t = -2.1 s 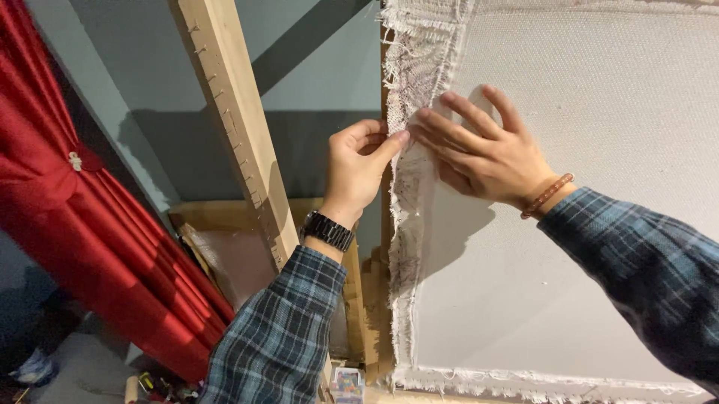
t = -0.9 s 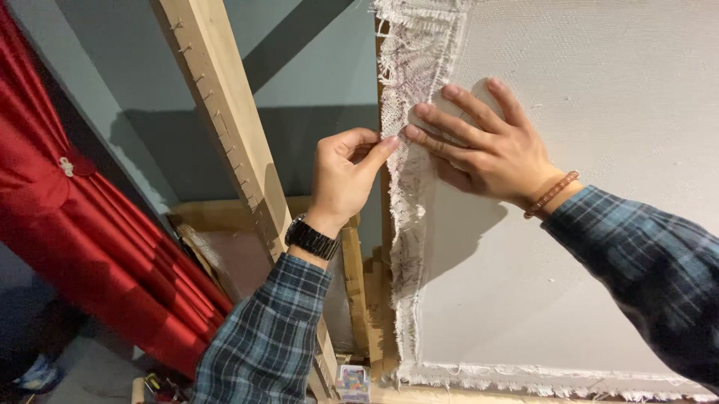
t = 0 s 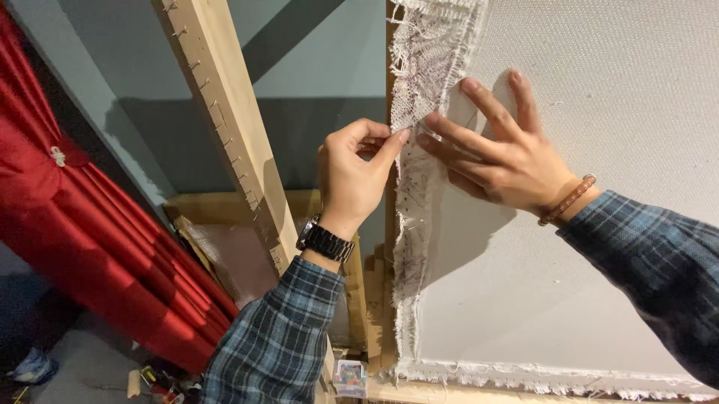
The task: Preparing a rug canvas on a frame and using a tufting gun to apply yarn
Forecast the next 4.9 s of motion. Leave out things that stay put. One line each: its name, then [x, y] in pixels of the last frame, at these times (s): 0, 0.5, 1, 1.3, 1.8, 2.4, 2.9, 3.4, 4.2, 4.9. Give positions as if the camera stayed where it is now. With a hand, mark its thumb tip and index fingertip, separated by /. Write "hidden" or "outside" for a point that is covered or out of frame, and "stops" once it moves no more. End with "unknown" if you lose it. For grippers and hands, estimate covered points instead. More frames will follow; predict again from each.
white tufting canvas with frayed edges: [559, 185] [560, 190] [553, 190] [564, 191] [565, 192] [564, 191] [567, 186] [561, 174] [559, 176] [561, 208]
left hand: [405, 131]/[395, 143] [404, 130]/[396, 141] [400, 129]/[392, 141] [406, 163]/[406, 166] [403, 157]/[403, 163] [406, 160]/[396, 176] [407, 157]/[404, 160] [403, 157]/[401, 163] [402, 149]/[398, 162] [394, 178]/[385, 171]
right hand: [442, 163]/[418, 139] [430, 164]/[416, 136] [419, 150]/[409, 123] [417, 138]/[415, 126] [417, 137]/[418, 132] [421, 132]/[419, 125] [422, 141]/[420, 127] [421, 145]/[423, 136] [416, 172]/[421, 167] [392, 229]/[408, 222]

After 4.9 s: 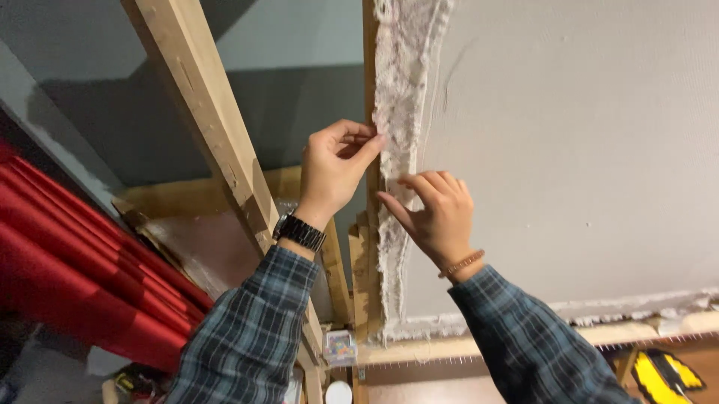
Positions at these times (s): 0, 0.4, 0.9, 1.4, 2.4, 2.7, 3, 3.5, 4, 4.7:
white tufting canvas with frayed edges: [550, 151] [549, 180] [561, 191] [601, 188] [599, 192] [594, 187] [601, 182] [602, 179] [598, 168] [580, 165]
left hand: [384, 138]/[373, 133] [390, 152]/[377, 143] [397, 147]/[379, 153] [400, 151]/[381, 146] [392, 156]/[375, 145] [392, 163]/[375, 147] [385, 162]/[375, 150] [388, 160]/[377, 154] [391, 134]/[384, 133] [393, 134]/[383, 132]
right hand: [384, 192]/[400, 184] [387, 194]/[394, 201] [382, 196]/[389, 201] [407, 201]/[418, 180] [409, 218]/[429, 172] [408, 212]/[423, 168] [419, 199]/[444, 160] [428, 180]/[453, 143] [401, 161]/[396, 135] [396, 165]/[394, 143]

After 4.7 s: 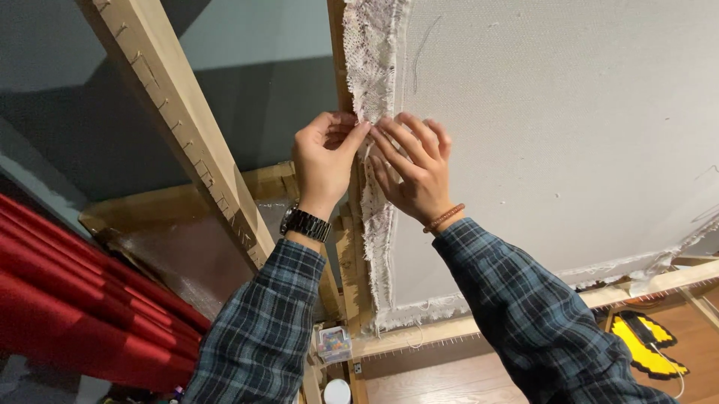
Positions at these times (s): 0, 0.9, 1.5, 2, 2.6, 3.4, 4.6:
white tufting canvas with frayed edges: [545, 140] [534, 152] [515, 183] [511, 198] [530, 203] [435, 178] [435, 178]
left hand: [367, 124]/[358, 123] [361, 132]/[354, 130] [361, 162]/[358, 160] [371, 203]/[361, 191] [393, 259]/[388, 259] [559, 242]/[523, 221] [680, 195]/[669, 172]
right hand: [373, 154]/[369, 133] [382, 132]/[381, 128] [378, 160]/[386, 151] [385, 208]/[393, 197] [449, 236]/[453, 221] [605, 210]/[603, 201] outside

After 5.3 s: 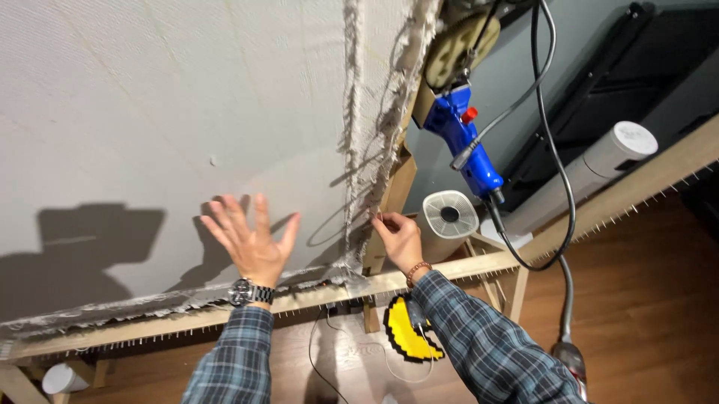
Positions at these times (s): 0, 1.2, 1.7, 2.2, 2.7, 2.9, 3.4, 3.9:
white tufting canvas with frayed edges: [191, 151] outside hidden hidden hidden hidden hidden hidden
left hand: [295, 212]/[256, 188] [292, 162]/[245, 114] [300, 122]/[244, 47] outside unknown
right hand: [372, 221]/[375, 216] [386, 165]/[395, 151] [371, 150]/[412, 111] outside unknown

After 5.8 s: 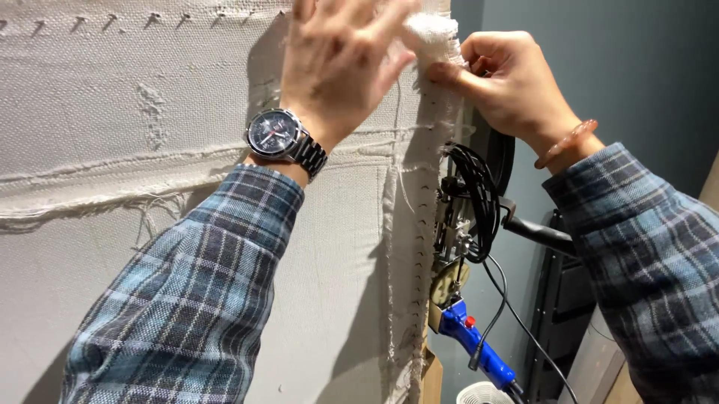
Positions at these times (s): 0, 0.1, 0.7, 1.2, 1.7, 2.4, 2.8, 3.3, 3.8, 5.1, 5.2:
white tufting canvas with frayed edges: [213, 224] [214, 227] [218, 236] [221, 237] [221, 234] [218, 239] [215, 246] [218, 248] [220, 245] [216, 240] [211, 241]
left hand: [416, 58]/[406, 31] [421, 68]/[411, 56] [430, 84]/[431, 87] [443, 75]/[437, 87] [440, 74]/[436, 82] [434, 98]/[414, 111] [424, 97]/[420, 112] [427, 96]/[421, 111] [422, 95]/[420, 108] [423, 128]/[414, 128] [426, 125]/[414, 135]
right hand: [428, 69]/[471, 87] [435, 67]/[461, 86] [417, 112]/[484, 129] [435, 106]/[480, 125] [441, 105]/[484, 135] [434, 110]/[473, 137] [412, 132]/[435, 143] [429, 130]/[492, 153] [430, 132]/[452, 163] [430, 130]/[476, 152] [430, 128]/[469, 154]

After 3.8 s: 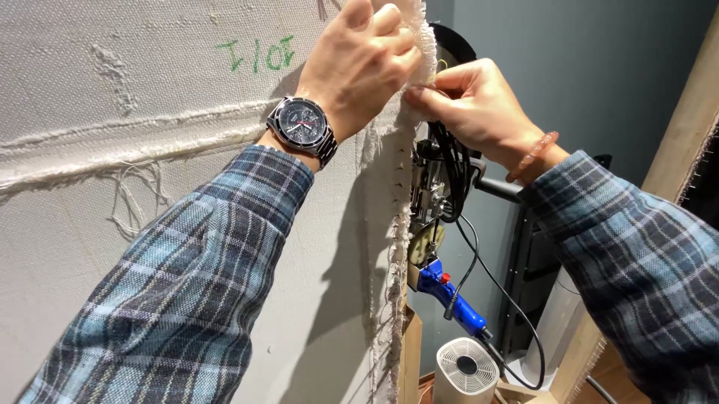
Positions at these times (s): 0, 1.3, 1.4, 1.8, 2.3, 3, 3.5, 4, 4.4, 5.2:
white tufting canvas with frayed edges: [202, 208] [199, 203] [195, 204] [201, 206] [199, 220] [192, 215] [191, 209] [209, 202] [209, 216] [209, 222]
left hand: [395, 55]/[393, 69] [397, 89]/[388, 89] [399, 86]/[388, 96] [387, 85]/[385, 100] [378, 87]/[388, 100] [393, 86]/[397, 98] [394, 85]/[401, 91] [400, 100]/[390, 93] [391, 105]/[384, 117] [393, 104]/[393, 117]
right hand: [403, 92]/[424, 122] [403, 91]/[445, 111] [403, 88]/[439, 112] [408, 88]/[434, 110] [393, 108]/[432, 128] [398, 114]/[414, 136] [403, 114]/[410, 129] [395, 109]/[418, 135] [395, 111]/[421, 141] [395, 130]/[400, 155]

